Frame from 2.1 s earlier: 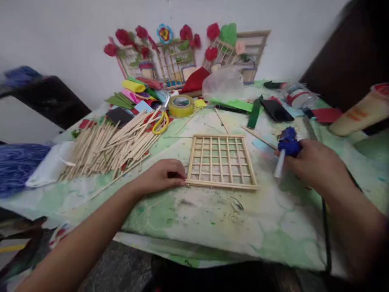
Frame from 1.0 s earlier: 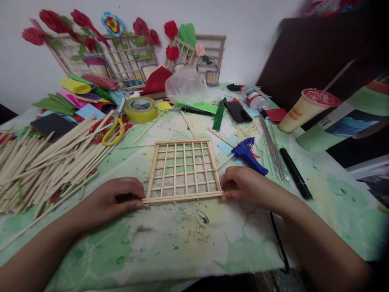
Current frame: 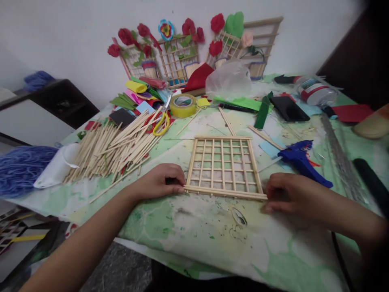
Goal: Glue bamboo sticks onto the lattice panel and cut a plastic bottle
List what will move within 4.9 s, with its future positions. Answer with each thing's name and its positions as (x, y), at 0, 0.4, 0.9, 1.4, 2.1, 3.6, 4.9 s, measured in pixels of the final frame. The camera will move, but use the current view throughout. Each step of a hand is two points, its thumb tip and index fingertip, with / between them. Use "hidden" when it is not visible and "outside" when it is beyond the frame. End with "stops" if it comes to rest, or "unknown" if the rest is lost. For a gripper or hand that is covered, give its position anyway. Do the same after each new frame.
bamboo lattice panel: (223, 165) (223, 165) (223, 165) (224, 165) (223, 166) (222, 162) (227, 121)
left hand: (185, 190)/(185, 188) (189, 194)/(184, 188) (190, 193)/(182, 189) (189, 193)/(182, 188) (189, 195)/(182, 186) (200, 149)/(193, 151) (174, 133)/(171, 130)
right hand: (266, 206)/(271, 204) (260, 202)/(267, 208) (262, 200)/(273, 207) (265, 203)/(272, 206) (266, 202)/(274, 204) (247, 151)/(255, 156) (288, 99)/(276, 112)

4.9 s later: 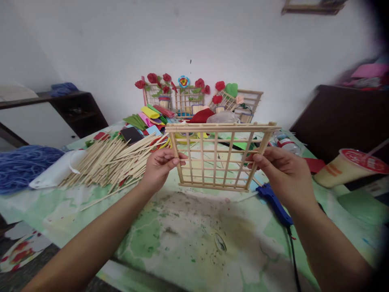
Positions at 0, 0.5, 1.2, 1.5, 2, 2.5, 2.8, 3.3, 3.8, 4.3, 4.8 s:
bamboo lattice panel: (218, 158) (218, 156) (225, 173) (227, 179) (230, 187) (229, 196) stops
left hand: (181, 160)/(177, 156) (185, 164)/(181, 161) (189, 179)/(193, 181) (195, 191)/(199, 191) (200, 208)/(209, 204) (191, 164)/(199, 169) (185, 159)/(191, 167) (193, 170)/(200, 168) (196, 176)/(199, 170) (197, 183)/(201, 171) (197, 185)/(201, 173)
right hand: (252, 154)/(248, 159) (251, 156)/(248, 157) (263, 171)/(251, 159) (257, 169)/(249, 162) (250, 164)/(248, 162) (252, 166)/(247, 163) (250, 166)/(247, 164) (249, 167)/(245, 164) (247, 167)/(245, 164) (247, 170)/(244, 165) (247, 171)/(245, 167)

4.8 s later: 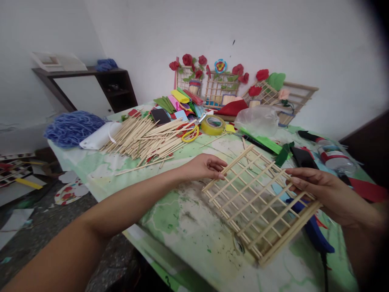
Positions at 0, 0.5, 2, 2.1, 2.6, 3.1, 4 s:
bamboo lattice panel: (260, 201) (258, 199) (262, 191) (265, 192) (257, 189) (259, 188) (265, 176)
left hand: (224, 180)/(228, 167) (226, 180)/(229, 167) (237, 215)/(255, 211) (237, 216)/(253, 214) (237, 213)/(250, 212) (239, 219)/(253, 207) (226, 177)/(226, 177)
right hand: (289, 179)/(283, 173) (290, 177)/(283, 173) (301, 198)/(304, 189) (309, 203)/(308, 197) (286, 215)/(283, 192) (283, 213)/(287, 189) (289, 210)/(299, 184)

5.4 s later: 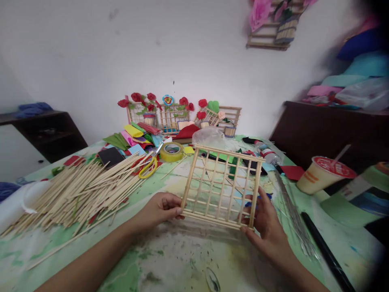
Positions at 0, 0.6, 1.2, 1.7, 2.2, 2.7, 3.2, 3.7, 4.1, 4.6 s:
bamboo lattice panel: (222, 187) (220, 191) (217, 193) (218, 193) (219, 192) (220, 193) (220, 190) (221, 189) (224, 186) (233, 183)
left hand: (184, 211)/(185, 211) (184, 208)/(183, 206) (179, 202)/(181, 201) (178, 200)/(182, 200) (178, 195)/(182, 199) (181, 200)/(184, 202) (184, 204)/(184, 202) (186, 208)/(187, 205) (178, 193)/(187, 203) (177, 193)/(176, 201)
right hand: (244, 220)/(258, 188) (254, 209)/(254, 191) (251, 210)/(250, 195) (250, 209)/(249, 194) (249, 209)/(249, 193) (248, 209)/(249, 193) (249, 208)/(251, 189) (233, 221)/(243, 197) (235, 219)/(247, 194) (239, 217)/(253, 192)

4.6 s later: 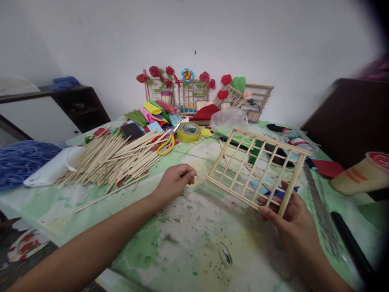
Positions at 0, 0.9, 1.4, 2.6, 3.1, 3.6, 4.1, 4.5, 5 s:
bamboo lattice panel: (257, 170) (243, 156) (231, 161) (243, 157) (242, 158) stops
left hand: (195, 171)/(193, 179) (195, 172)/(196, 170) (191, 169)/(190, 172) (190, 166)/(189, 169) (183, 158)/(180, 167) (184, 159)/(181, 171) (189, 164)/(190, 166) (189, 163)/(189, 168) (189, 163)/(187, 167)
right hand: (261, 205)/(279, 182) (247, 189)/(267, 165) (239, 190)/(251, 172) (246, 189)/(262, 168) stops

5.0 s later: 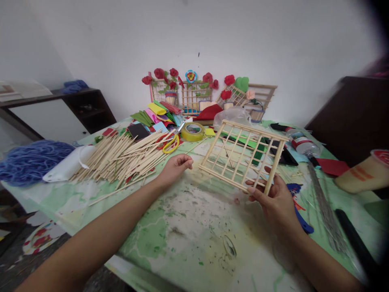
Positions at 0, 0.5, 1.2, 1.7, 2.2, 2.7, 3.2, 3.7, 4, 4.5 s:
left hand: (194, 160)/(192, 164) (193, 159)/(190, 164) (192, 160)/(188, 164) (194, 161)/(191, 164) (191, 158)/(193, 162) (184, 153)/(178, 165) (194, 162)/(194, 165) (195, 165)/(195, 162) (190, 158)/(192, 155) (193, 159)/(189, 162)

